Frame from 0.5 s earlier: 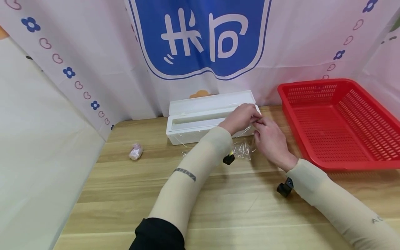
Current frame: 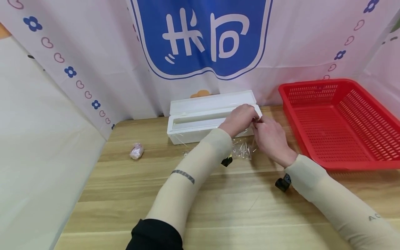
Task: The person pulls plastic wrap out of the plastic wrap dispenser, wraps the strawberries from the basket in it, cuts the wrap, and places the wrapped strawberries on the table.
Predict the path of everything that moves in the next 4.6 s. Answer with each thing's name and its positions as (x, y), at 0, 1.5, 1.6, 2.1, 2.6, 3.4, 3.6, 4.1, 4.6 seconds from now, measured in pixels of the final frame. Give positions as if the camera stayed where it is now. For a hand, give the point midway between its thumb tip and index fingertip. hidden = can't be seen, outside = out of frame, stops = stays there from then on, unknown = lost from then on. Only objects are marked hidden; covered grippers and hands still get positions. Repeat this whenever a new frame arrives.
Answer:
red and yellow strawberry in plastic wrap: hidden (213, 152) (213, 152) (213, 152) (216, 150) (216, 150) (216, 152) (219, 161) (225, 170)
left hand: (247, 121) (167, 128) (166, 128) (172, 125) (211, 148) (214, 153) (215, 155) (218, 161) (220, 170)
right hand: (248, 125) (250, 128) (249, 128) (249, 128) (248, 128) (249, 128) (249, 126) (229, 151) (223, 172)

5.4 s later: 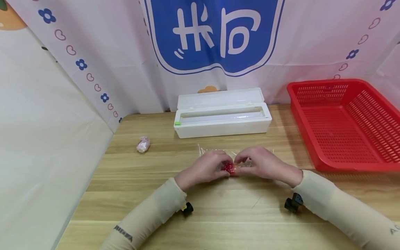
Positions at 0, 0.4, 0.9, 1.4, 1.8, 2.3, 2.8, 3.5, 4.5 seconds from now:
red and yellow strawberry in plastic wrap: (231, 168) (231, 168) (232, 166) (231, 164) (230, 162) (231, 159) (231, 149) (228, 147) (227, 149)
left hand: (226, 170) (226, 170) (226, 166) (223, 165) (221, 163) (219, 158) (217, 149) (218, 145) (220, 146)
right hand: (229, 169) (229, 169) (229, 167) (228, 162) (227, 164) (226, 161) (225, 150) (222, 148) (230, 135)

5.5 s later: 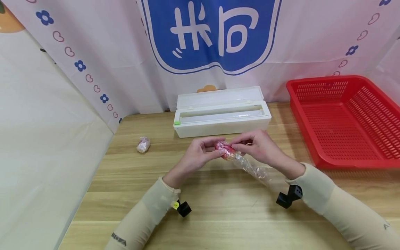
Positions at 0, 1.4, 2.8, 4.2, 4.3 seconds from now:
right hand: (225, 146) (223, 151) (221, 157) (223, 158) (223, 154)

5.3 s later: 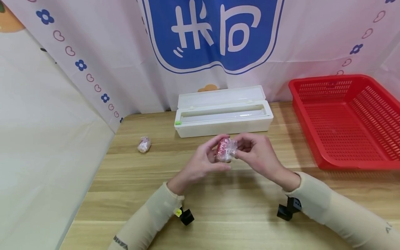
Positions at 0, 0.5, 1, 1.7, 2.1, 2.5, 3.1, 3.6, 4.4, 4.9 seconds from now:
right hand: (225, 148) (223, 143) (226, 139) (229, 139) (228, 142) (229, 140) (227, 143) (227, 141) (228, 139) (231, 138)

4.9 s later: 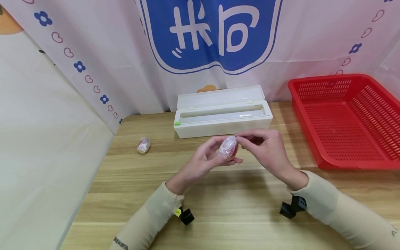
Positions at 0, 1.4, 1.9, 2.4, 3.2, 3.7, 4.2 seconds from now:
left hand: (225, 148) (212, 139) (218, 143) (219, 145) (222, 146) (220, 146) (218, 148)
right hand: (231, 138) (228, 141) (227, 140) (225, 144) (226, 144) (225, 142) (224, 145)

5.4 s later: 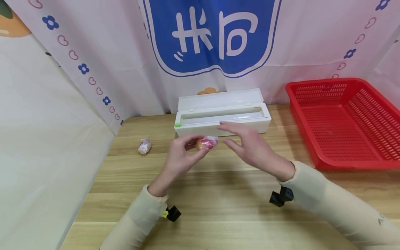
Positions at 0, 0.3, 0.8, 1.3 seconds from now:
red and yellow strawberry in plastic wrap: (206, 144) (181, 137) (163, 140) (166, 143)
left hand: (201, 143) (176, 137) (160, 140) (162, 145)
right hand: (214, 134) (231, 120) (245, 120) (245, 123)

